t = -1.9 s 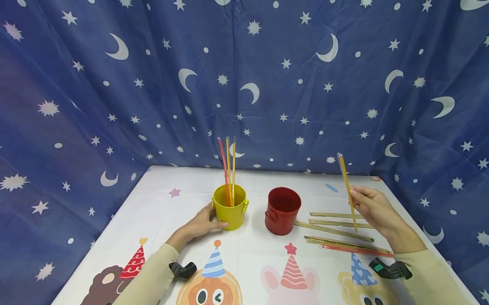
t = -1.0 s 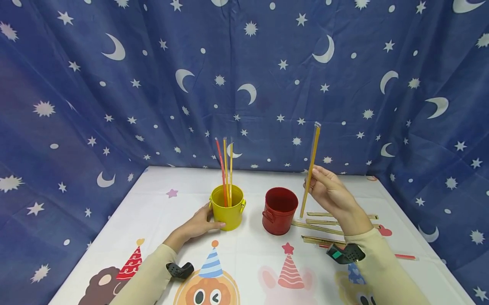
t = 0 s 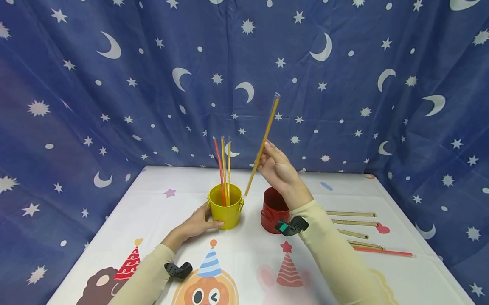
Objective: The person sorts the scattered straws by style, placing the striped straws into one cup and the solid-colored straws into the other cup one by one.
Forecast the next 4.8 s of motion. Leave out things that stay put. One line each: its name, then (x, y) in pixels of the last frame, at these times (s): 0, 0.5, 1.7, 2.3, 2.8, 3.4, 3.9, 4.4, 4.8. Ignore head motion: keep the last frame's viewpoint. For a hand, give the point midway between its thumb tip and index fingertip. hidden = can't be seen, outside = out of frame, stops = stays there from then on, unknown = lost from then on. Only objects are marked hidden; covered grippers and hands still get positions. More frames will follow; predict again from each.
yellow straw in clear wrapper: (261, 146) (243, 158) (227, 173) stops
right hand: (264, 144) (245, 154) (240, 164) (243, 166) (254, 170) (278, 185) (295, 197) (310, 214) (324, 232)

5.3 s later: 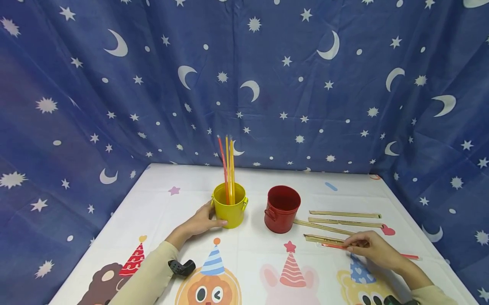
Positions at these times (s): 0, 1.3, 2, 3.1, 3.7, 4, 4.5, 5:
red straw in clear wrapper: (371, 252) (367, 252) (369, 254) (358, 227) (343, 206) (331, 202) (305, 187) (280, 171)
right hand: (345, 247) (344, 248) (344, 248) (347, 213) (340, 195) (329, 189) (306, 175) (285, 155)

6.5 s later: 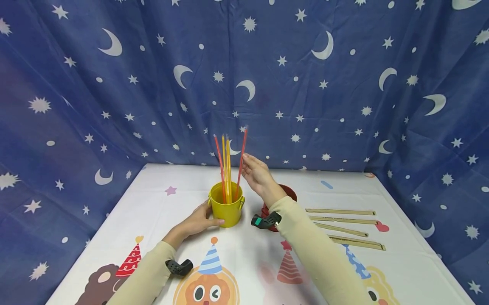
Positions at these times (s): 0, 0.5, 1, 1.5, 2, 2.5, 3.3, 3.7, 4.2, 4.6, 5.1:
red straw in clear wrapper: (241, 164) (238, 168) (233, 170) stops
left hand: (221, 208) (222, 207) (222, 208) (222, 208) (221, 208) (216, 205) (196, 187) (216, 189) (253, 202) (271, 208) (272, 206)
right hand: (242, 154) (238, 161) (240, 162) (238, 166) (252, 173) (276, 177) (301, 183) (312, 184) (327, 185) (330, 189) (334, 199)

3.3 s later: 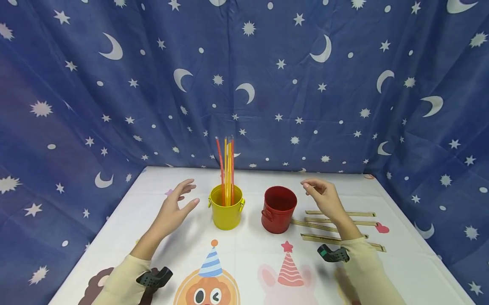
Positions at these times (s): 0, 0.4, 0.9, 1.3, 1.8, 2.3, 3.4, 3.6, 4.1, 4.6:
brown paper-wrapped straw: (348, 213) (348, 213) (348, 213) (348, 213) (348, 213) (339, 211) (338, 182) (342, 174) (357, 167) (310, 181)
left hand: (197, 189) (217, 191) (253, 204) (271, 210) stops
right hand: (301, 185) (312, 185) (326, 186) (330, 190) (334, 201) (332, 211) (334, 181) (340, 176) (351, 168) (311, 181)

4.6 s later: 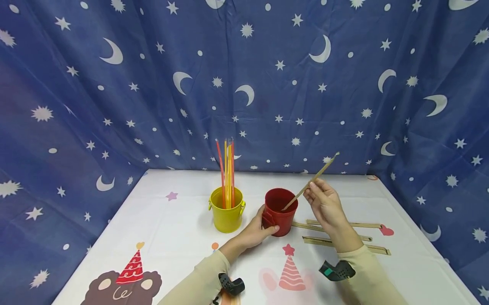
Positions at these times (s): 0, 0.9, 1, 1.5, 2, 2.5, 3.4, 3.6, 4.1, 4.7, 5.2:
brown paper-wrapped straw: (309, 183) (287, 188) stops
brown paper-wrapped straw: (353, 225) (353, 225) (353, 225) (353, 225) (353, 225) (339, 225) (339, 220) (339, 217) (338, 208) (338, 203) (332, 200)
right hand: (311, 183) (297, 191) (301, 188) (319, 189) (325, 213) (331, 221) (332, 219) (333, 215) (330, 208) (331, 202) (324, 198)

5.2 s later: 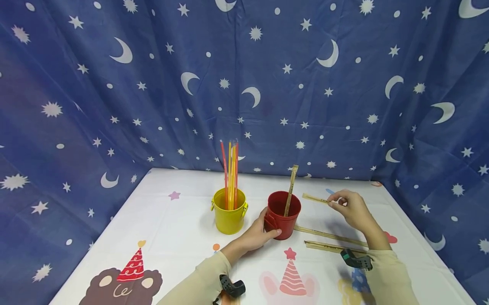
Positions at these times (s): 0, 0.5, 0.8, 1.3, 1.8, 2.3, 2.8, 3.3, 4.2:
brown paper-wrapped straw: (336, 204) (335, 197) (339, 181) (367, 175) (317, 188) (306, 191) (293, 190) stops
right hand: (328, 202) (325, 193) (338, 181) (363, 175) (320, 185) (305, 194) (304, 195) (311, 198) (315, 214)

